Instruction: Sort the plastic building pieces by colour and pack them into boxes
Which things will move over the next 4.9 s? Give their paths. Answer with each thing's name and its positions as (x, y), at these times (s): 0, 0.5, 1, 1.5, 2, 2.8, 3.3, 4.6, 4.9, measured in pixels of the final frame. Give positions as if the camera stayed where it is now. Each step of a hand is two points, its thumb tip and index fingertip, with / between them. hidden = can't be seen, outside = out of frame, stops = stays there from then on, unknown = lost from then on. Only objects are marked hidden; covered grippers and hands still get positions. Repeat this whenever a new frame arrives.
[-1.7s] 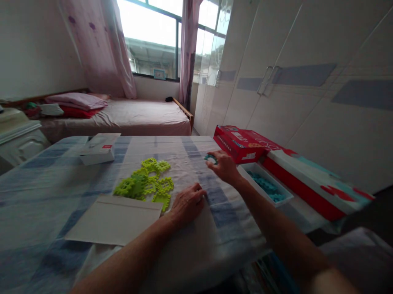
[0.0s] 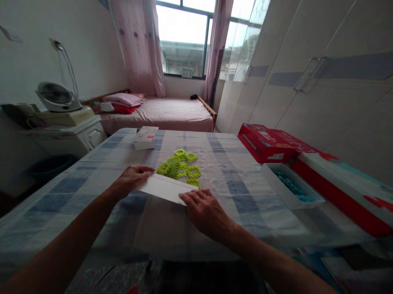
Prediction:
large white printed lid: (167, 189) (258, 155) (294, 179) (290, 176) (305, 176) (310, 181) (313, 184) stops
large white box: (291, 186) (291, 186) (291, 186) (292, 186) (300, 184) (302, 189) stops
small white box: (144, 143) (144, 143) (144, 143) (144, 143) (144, 143) (146, 141) (163, 133) (262, 182) (263, 181)
small white lid with red label: (146, 133) (146, 133) (146, 133) (146, 133) (146, 133) (146, 132) (164, 126) (167, 143) (189, 147)
left hand: (153, 175)/(155, 172) (185, 165)/(186, 165) (232, 190)/(228, 192) (227, 191)/(226, 193) (227, 193)/(227, 195) (159, 140)/(143, 132) (165, 135)/(158, 128) (165, 147)/(165, 146) (183, 153)/(185, 151)
right hand: (190, 208)/(181, 198) (284, 173)/(278, 160) (318, 186)/(311, 179) (282, 186)/(293, 173) (299, 184)/(307, 176) (237, 173)/(234, 165) (237, 171)/(233, 164) (260, 167)/(259, 157) (209, 186)/(205, 168)

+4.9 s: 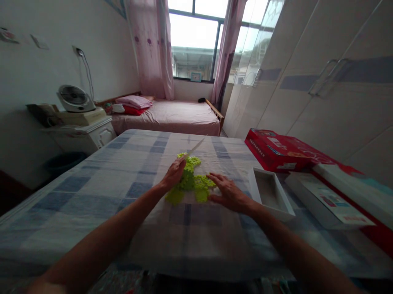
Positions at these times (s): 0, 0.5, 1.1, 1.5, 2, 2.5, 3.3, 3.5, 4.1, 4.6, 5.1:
small white lid with red label: (192, 151) (175, 152) (171, 156) stops
lime solid square piece: (202, 194) (200, 190) (208, 182) (206, 186) (217, 189) (236, 176) (269, 190) stops
lime lattice piece: (200, 182) (200, 182) (200, 182) (200, 182) (200, 182) (200, 182) (200, 182) (200, 178) (201, 182) (202, 188) (225, 174)
left hand: (184, 157)/(187, 155) (170, 163)/(168, 152) (173, 169)/(173, 158) (171, 167)/(170, 161) (184, 168)/(187, 165) (187, 166)/(189, 167) (191, 168)/(193, 172) (192, 169)/(194, 173) (193, 173)/(194, 174) stops
right hand: (211, 195)/(207, 175) (205, 196)/(205, 177) (209, 189)/(209, 187) (213, 187)/(207, 178) (218, 188)/(216, 186) (239, 182)/(233, 168) (206, 183)/(201, 169) (204, 184)/(200, 172) (207, 184)/(203, 177) (206, 193)/(202, 188) (228, 175)/(225, 168)

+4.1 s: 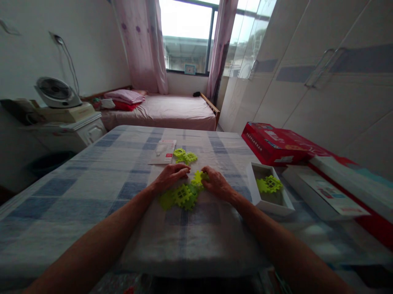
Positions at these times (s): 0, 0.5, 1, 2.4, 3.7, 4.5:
small white box: (270, 189) (270, 189) (270, 189) (261, 178) stops
lime lattice piece: (198, 180) (199, 185) (222, 171) (264, 177) (264, 177) hidden
lime lattice piece: (184, 194) (184, 194) (184, 194) (184, 194) (271, 164) (257, 177)
left hand: (189, 170)/(191, 172) (189, 170)/(190, 172) (190, 170)/(190, 172) (187, 171)/(190, 172) (188, 170)/(189, 172) (183, 163)/(186, 167)
right hand: (204, 182)/(199, 174) (203, 191)/(199, 186) (226, 171)/(223, 165) (258, 188)/(252, 173) (266, 167)/(269, 160) (187, 201)/(184, 185)

